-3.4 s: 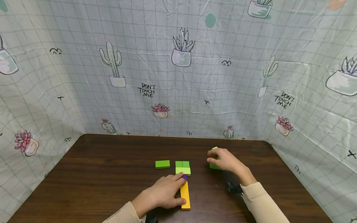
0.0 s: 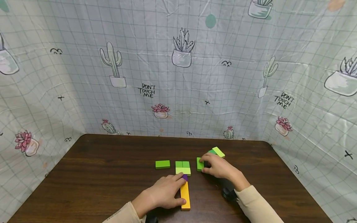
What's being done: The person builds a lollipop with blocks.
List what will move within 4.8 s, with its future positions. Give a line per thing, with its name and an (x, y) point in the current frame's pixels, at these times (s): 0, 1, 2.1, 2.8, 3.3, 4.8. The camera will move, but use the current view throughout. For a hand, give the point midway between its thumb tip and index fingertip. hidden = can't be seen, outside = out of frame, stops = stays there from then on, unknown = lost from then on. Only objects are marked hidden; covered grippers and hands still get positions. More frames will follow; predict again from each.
green rectangular block: (200, 164) (193, 162) stops
right hand: (201, 165) (194, 163) stops

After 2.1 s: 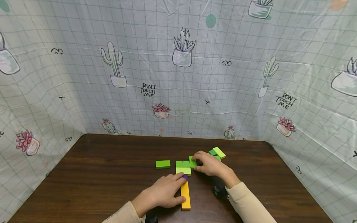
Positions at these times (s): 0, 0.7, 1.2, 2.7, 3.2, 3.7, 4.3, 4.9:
green rectangular block: (163, 164) (163, 164) (163, 164) (165, 164) (166, 165) (168, 167) (168, 167) (171, 164)
left hand: (189, 189) (189, 189) (185, 183) (168, 168) (170, 170) (170, 169) (172, 168) (176, 165)

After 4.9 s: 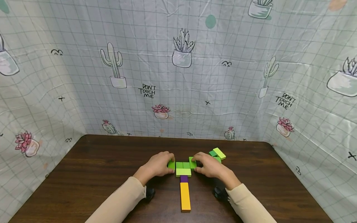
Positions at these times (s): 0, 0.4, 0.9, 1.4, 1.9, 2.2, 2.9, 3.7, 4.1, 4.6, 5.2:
small green square block: (218, 159) (218, 159) (218, 159) (218, 159) (218, 159) (218, 159) (218, 159) (214, 161) (212, 162) (208, 159) (192, 156)
right hand: (194, 164) (194, 164) (194, 164) (194, 164) (194, 164) (194, 163) (208, 157) (213, 161) (212, 161) (207, 158) (192, 155)

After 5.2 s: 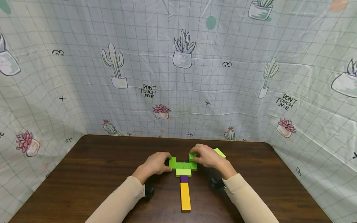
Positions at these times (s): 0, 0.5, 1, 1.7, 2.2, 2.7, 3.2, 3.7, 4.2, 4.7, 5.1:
small green square block: (192, 157) (181, 158) stops
small dark green square block: (212, 154) (212, 154) (212, 154) (212, 154) (212, 154) (212, 154) (213, 153) (209, 154) (208, 155) (208, 155) (203, 153)
right hand: (193, 156) (181, 157) (179, 158) (179, 158) (191, 153) (206, 154) (211, 154) (207, 154) (207, 154) (208, 154) (203, 152)

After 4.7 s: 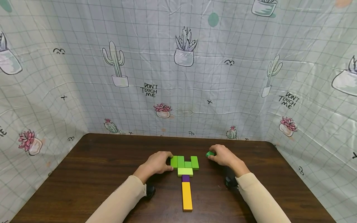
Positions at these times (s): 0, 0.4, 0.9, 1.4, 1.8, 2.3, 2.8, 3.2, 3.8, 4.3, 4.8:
small dark green square block: (210, 154) (205, 152) (194, 153) (188, 156) stops
right hand: (209, 153) (204, 151) (194, 152) (188, 154) (187, 156) (188, 157) (193, 158) (195, 161) (196, 160) (207, 153) (216, 150)

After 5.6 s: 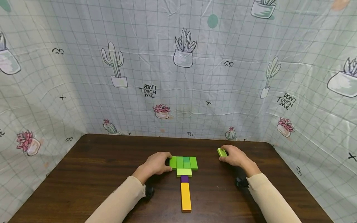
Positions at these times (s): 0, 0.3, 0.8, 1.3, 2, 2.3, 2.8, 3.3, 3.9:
pale lime rectangular block: (222, 153) (217, 153) (211, 152) (201, 151) (187, 151) (184, 153) stops
right hand: (220, 153) (216, 153) (211, 151) (202, 149) (188, 149) (186, 150) stops

